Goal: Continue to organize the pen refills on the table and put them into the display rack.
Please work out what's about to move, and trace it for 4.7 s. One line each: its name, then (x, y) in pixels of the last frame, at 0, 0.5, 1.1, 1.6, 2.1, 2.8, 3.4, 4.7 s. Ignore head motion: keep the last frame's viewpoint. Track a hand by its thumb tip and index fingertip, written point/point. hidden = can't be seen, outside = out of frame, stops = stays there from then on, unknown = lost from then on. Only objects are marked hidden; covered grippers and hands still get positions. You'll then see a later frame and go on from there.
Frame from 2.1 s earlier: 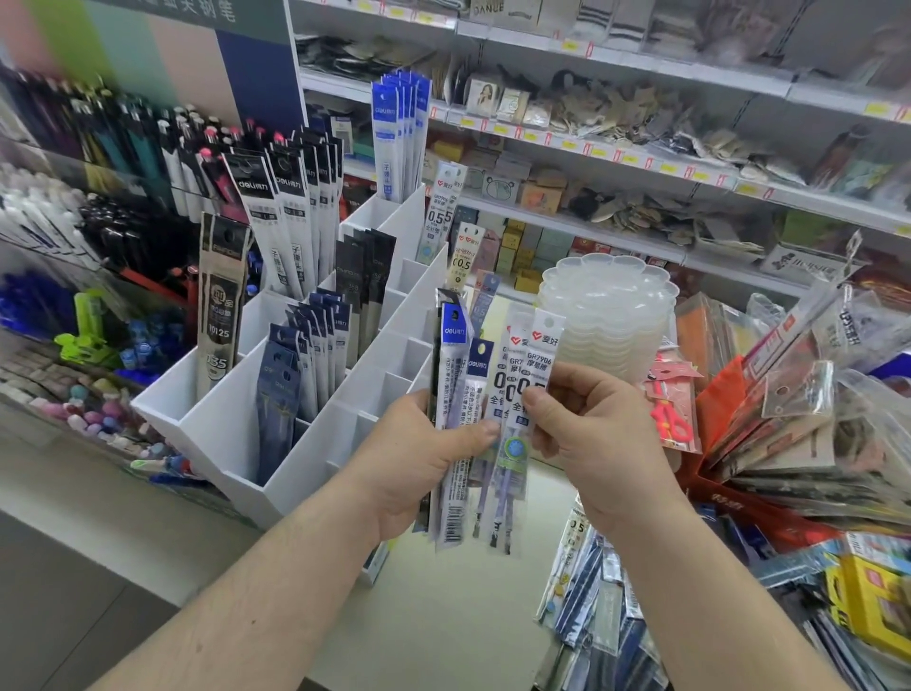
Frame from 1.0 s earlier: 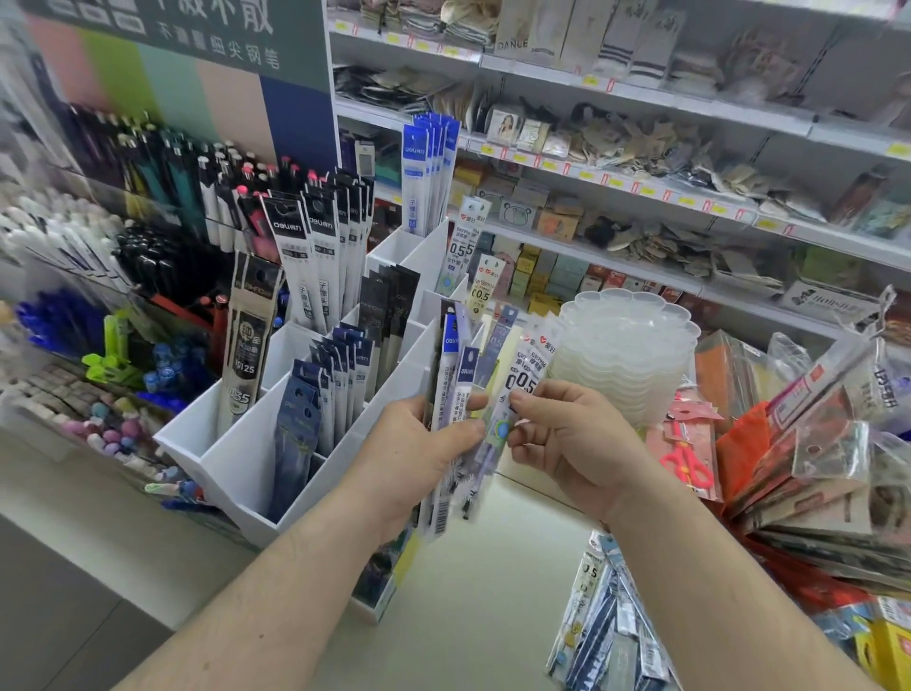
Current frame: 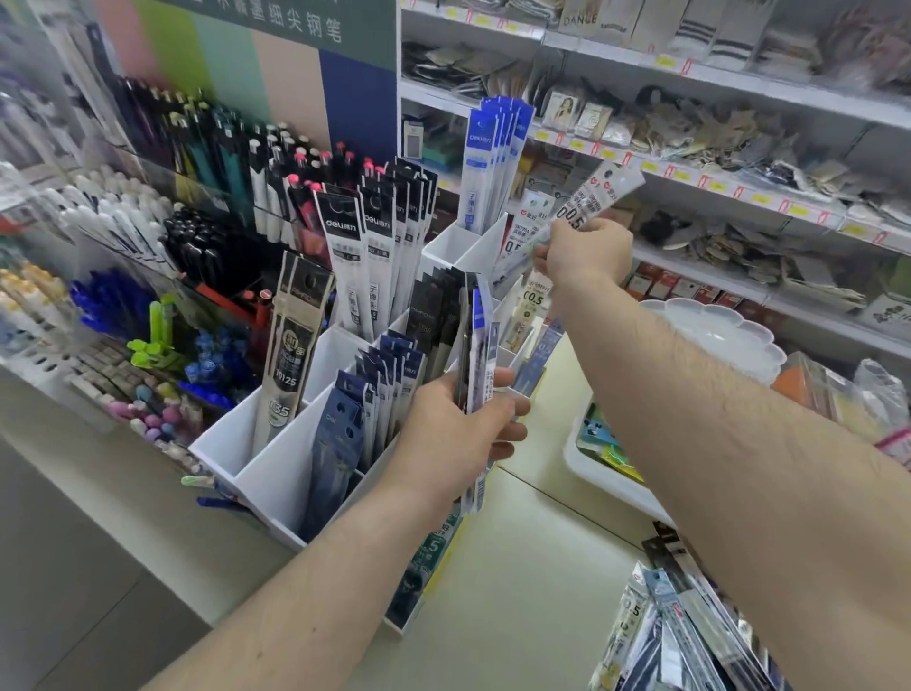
white 0.5 refill packs: (567, 224) (516, 241) (512, 227) (511, 246) stops
bundle of white and tan refill packs: (475, 385) (479, 388) (487, 392) (492, 426) (510, 467) (443, 458) (285, 461) (494, 486)
navy-topped white refill pack: hidden hidden hidden (505, 452) (542, 494) (563, 443) (459, 371) hidden
translucent white refill pack: hidden hidden hidden hidden hidden (467, 423) (311, 413) (655, 493)
blue-topped white refill pack: hidden hidden hidden hidden hidden (447, 415) (280, 438) (504, 492)
left hand: (510, 399)/(513, 379) (510, 404)/(514, 383) (515, 408)/(522, 385) (529, 430)/(549, 412) (542, 481)/(567, 452) (471, 466)/(487, 451) (325, 464)/(349, 437) (528, 474)/(547, 471)
right hand: (559, 225)/(560, 235) (500, 254)/(508, 263) (490, 234)/(515, 168) (524, 246)/(541, 208) (544, 447)/(534, 442) (584, 406)/(555, 404) (463, 352)/(461, 388) (614, 460)/(627, 417)

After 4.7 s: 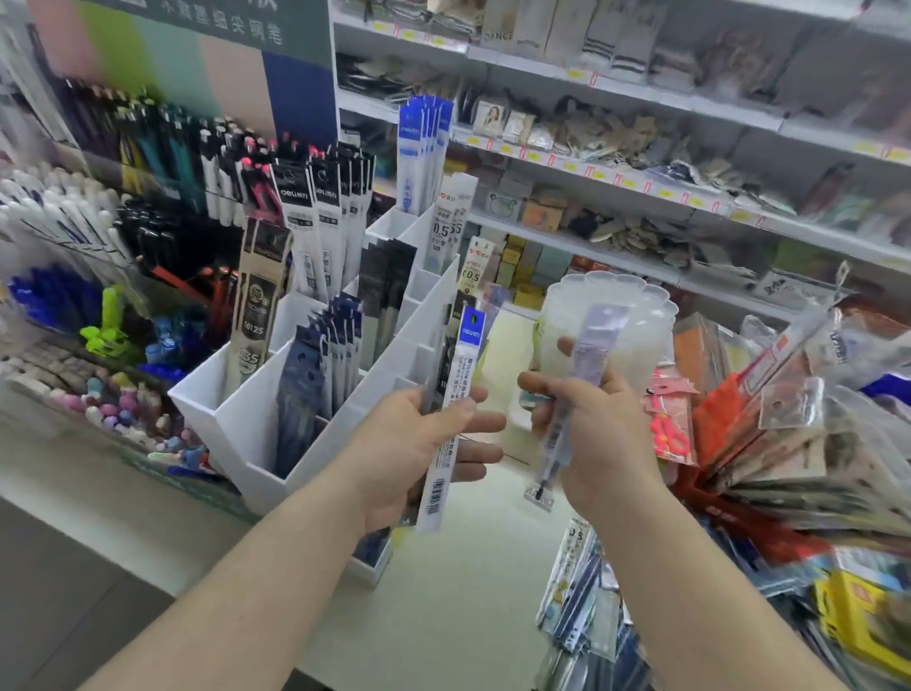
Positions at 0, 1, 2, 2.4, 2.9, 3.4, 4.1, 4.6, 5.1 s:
bundle of white and tan refill packs: (443, 413) (330, 421) (411, 444) (437, 446) hidden hidden hidden hidden hidden
translucent white refill pack: (572, 406) (408, 478) hidden hidden hidden hidden (375, 520) stops
blue-topped white refill pack: (451, 417) (334, 436) (490, 428) (514, 433) (517, 425) (485, 408) (388, 217) (258, 283) (435, 322)
black and gold refill packs: hidden hidden (425, 438) (458, 449) (456, 438) (426, 437) (301, 266) hidden hidden
periwinkle refill pack: hidden hidden (394, 434) (430, 431) (412, 426) (385, 420) (78, 392) (96, 413) (333, 433)
left hand: (470, 399)/(486, 397) (355, 427)/(376, 416) (442, 437)/(454, 430) (473, 438)/(485, 445) (449, 419)/(465, 419) (424, 407)/(441, 434) (131, 346)/(173, 354) (183, 376)/(223, 382) (360, 373)/(441, 415)
right hand: (539, 385)/(547, 350) (404, 488)/(410, 502) (500, 398)/(493, 397) (468, 405)/(475, 415) (473, 395)/(482, 417) (436, 382)/(448, 401) (333, 213)/(331, 240) (237, 317)/(276, 344) (364, 299)/(396, 322)

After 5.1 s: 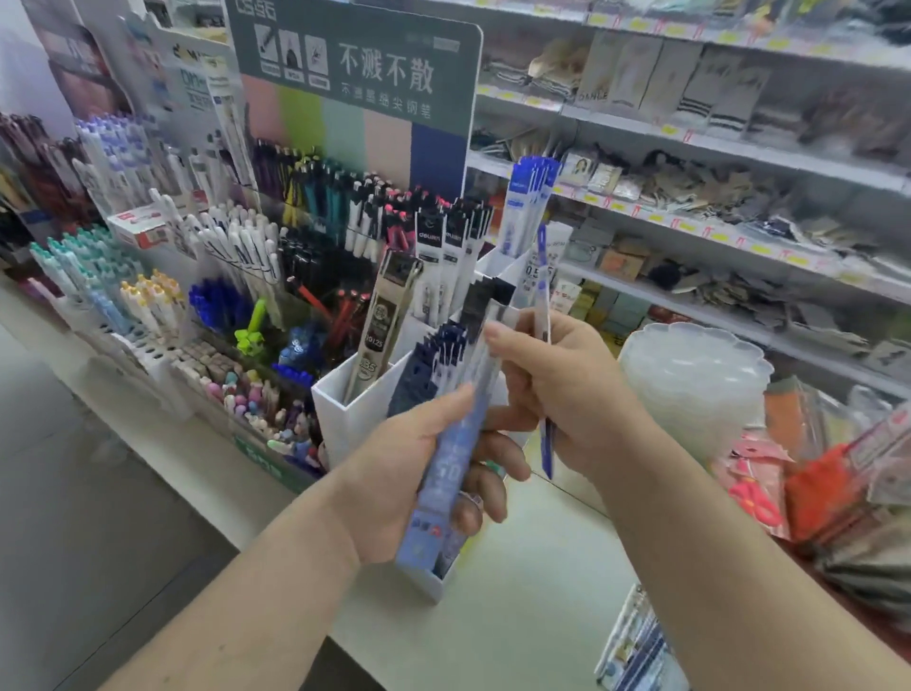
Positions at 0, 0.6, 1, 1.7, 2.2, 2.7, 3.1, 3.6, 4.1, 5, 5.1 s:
blue-topped white refill pack: (544, 352) (651, 467) (670, 448) (619, 358) (587, 364) (583, 381) (572, 368) (592, 209) (536, 207) hidden hidden
periwinkle refill pack: (455, 435) (538, 389) (555, 403) (589, 347) (565, 363) stops
left hand: (481, 388)/(543, 435) (577, 412)/(593, 409) (560, 410)/(584, 424) (551, 397)/(555, 377) (536, 403)/(542, 382) (572, 412)/(568, 398) (557, 395)/(562, 417) (553, 340)/(535, 297) (546, 358)/(544, 328) (619, 458)/(627, 428) (636, 506)/(642, 476)
right hand: (483, 326)/(510, 348) (623, 407)/(631, 426) (621, 411)/(621, 412) (595, 348)/(588, 348) (563, 373)/(563, 381) (575, 354)/(531, 366) (566, 328)/(537, 347) (588, 210)/(576, 227) (526, 218)/(533, 245) (597, 378)/(600, 393) (629, 441)/(632, 456)

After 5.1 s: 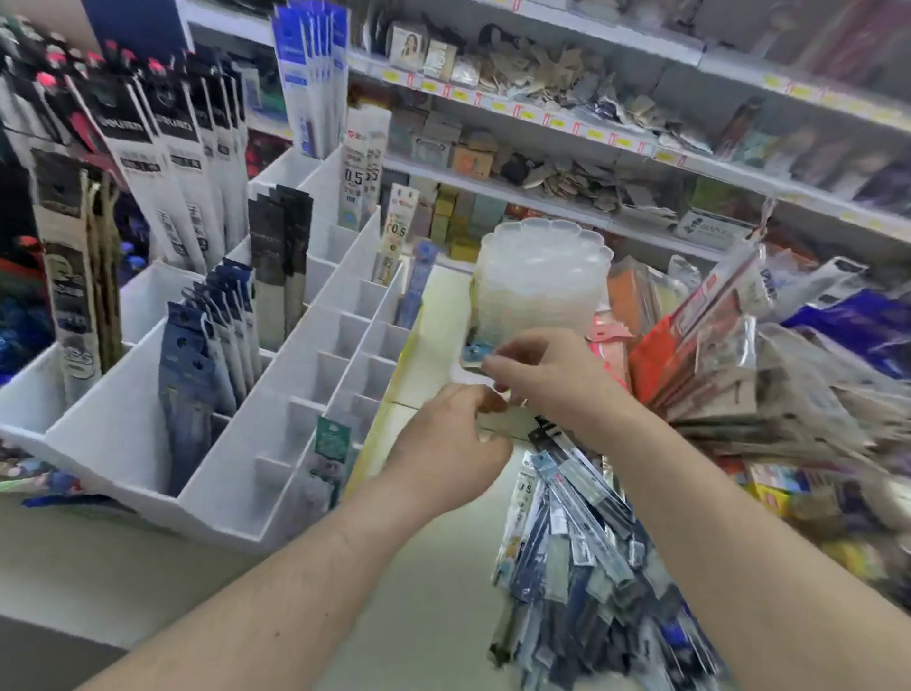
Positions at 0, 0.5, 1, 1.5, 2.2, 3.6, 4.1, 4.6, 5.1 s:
bundle of assorted blue and black refill packs: (527, 534) (541, 554) (508, 544) (490, 538) (470, 549) (438, 501) (463, 437) (458, 415) (480, 433)
blue-topped white refill pack: hidden hidden hidden hidden hidden (557, 489) (496, 450) hidden hidden
left hand: (501, 430)/(505, 396) (532, 525)/(516, 492) (540, 504)/(510, 507) (491, 518)/(484, 506) (518, 557)/(448, 464) (451, 501)/(448, 472) (483, 441)/(475, 401) (478, 423)/(470, 388) (512, 471)/(490, 426)
right hand: (487, 364)/(491, 379) (575, 522)/(608, 500) (481, 566)/(489, 547) (508, 543)/(529, 524) (525, 569)/(520, 517) (541, 494)/(542, 482) (472, 516)/(480, 460) (459, 520)/(477, 433) (454, 494)/(452, 475)

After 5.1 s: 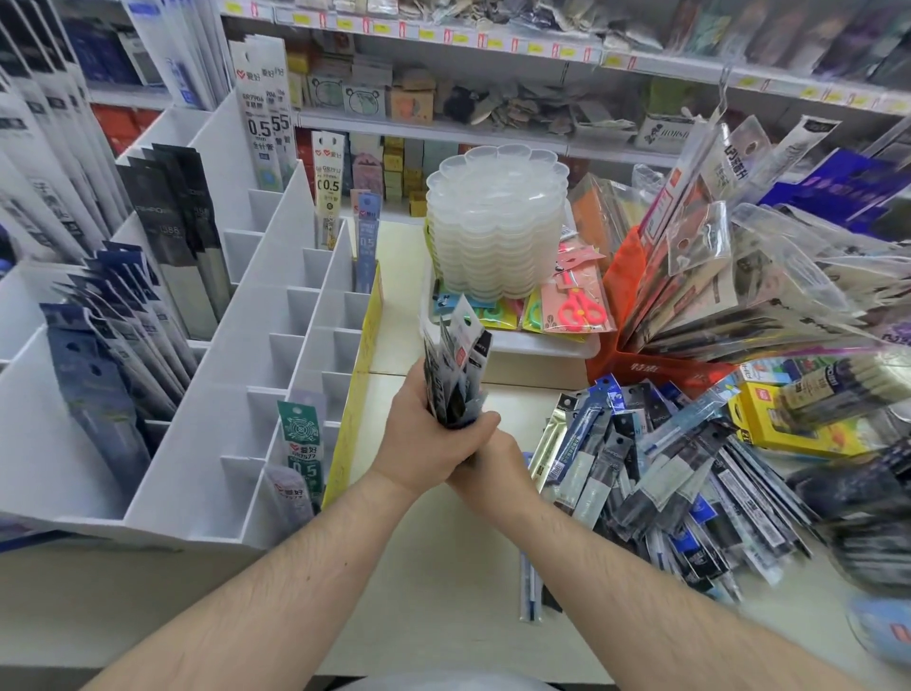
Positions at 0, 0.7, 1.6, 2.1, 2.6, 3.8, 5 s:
bundle of assorted blue and black refill packs: (454, 385) (447, 426) (431, 378) (376, 371) (340, 403) outside (310, 422)
dark blue refill pack: hidden hidden (459, 386) (414, 378) (471, 353) (196, 330) hidden
light blue 0.5 refill pack: hidden hidden hidden hidden (367, 363) outside (439, 376)
left hand: (494, 417)/(466, 375) (489, 438)/(457, 404) (462, 385)/(460, 366) (418, 395)/(406, 362) (393, 420)/(377, 391) outside (380, 467)/(381, 404)
right hand: (442, 451)/(437, 433) (428, 480)/(426, 435) (421, 475)/(406, 452) (393, 408)/(432, 415) (443, 319)/(447, 345) (206, 324)/(194, 341) (416, 350)/(410, 372)

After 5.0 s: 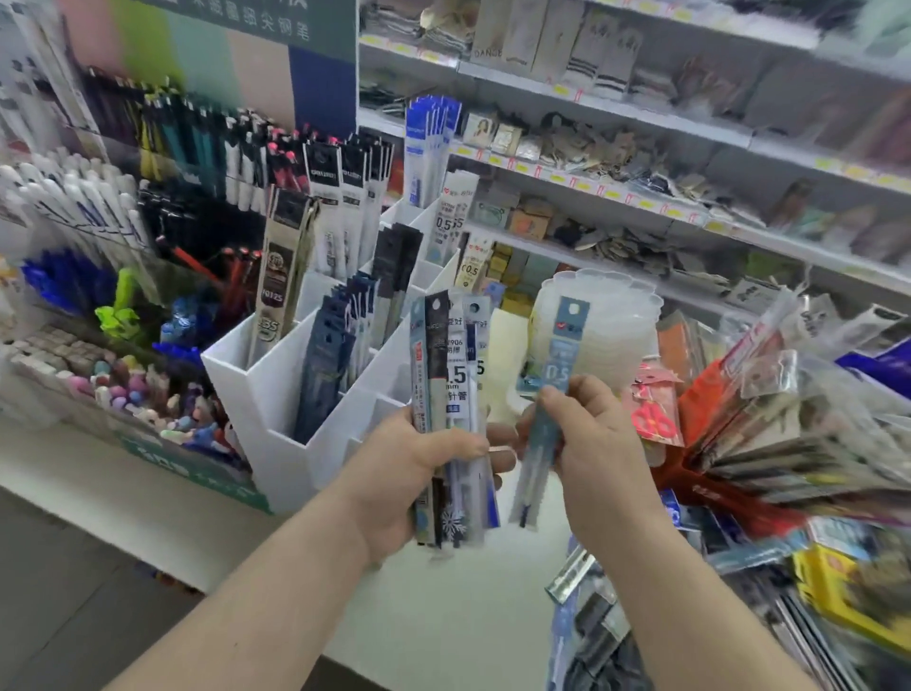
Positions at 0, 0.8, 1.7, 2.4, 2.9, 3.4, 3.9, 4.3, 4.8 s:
bundle of assorted blue and black refill packs: (451, 416) (504, 440) (504, 438) (500, 437) (491, 413) (429, 354) (427, 352) (438, 339) (444, 342)
light blue 0.5 refill pack: (549, 410) (581, 422) (599, 421) (583, 435) (585, 438) (546, 270) (487, 274) (516, 285) (515, 322)
cream 0.5 refill pack: hidden hidden (554, 416) (538, 422) (543, 406) (515, 252) (470, 274) (478, 250) (478, 250)
left hand: (493, 461)/(499, 421) (521, 481)/(538, 432) (536, 472)/(529, 434) (534, 459)/(551, 439) (537, 449)/(531, 414) (464, 373)/(451, 356) (460, 374)/(447, 356) (473, 361)/(460, 344) (476, 365)/(466, 340)
right hand: (536, 389)/(532, 400) (529, 411)/(536, 431) (550, 413)/(559, 431) (538, 408)/(545, 419) (543, 396)/(550, 404) (513, 263)/(520, 265) (467, 288)/(474, 292) (515, 297)/(504, 301) (514, 318)/(500, 310)

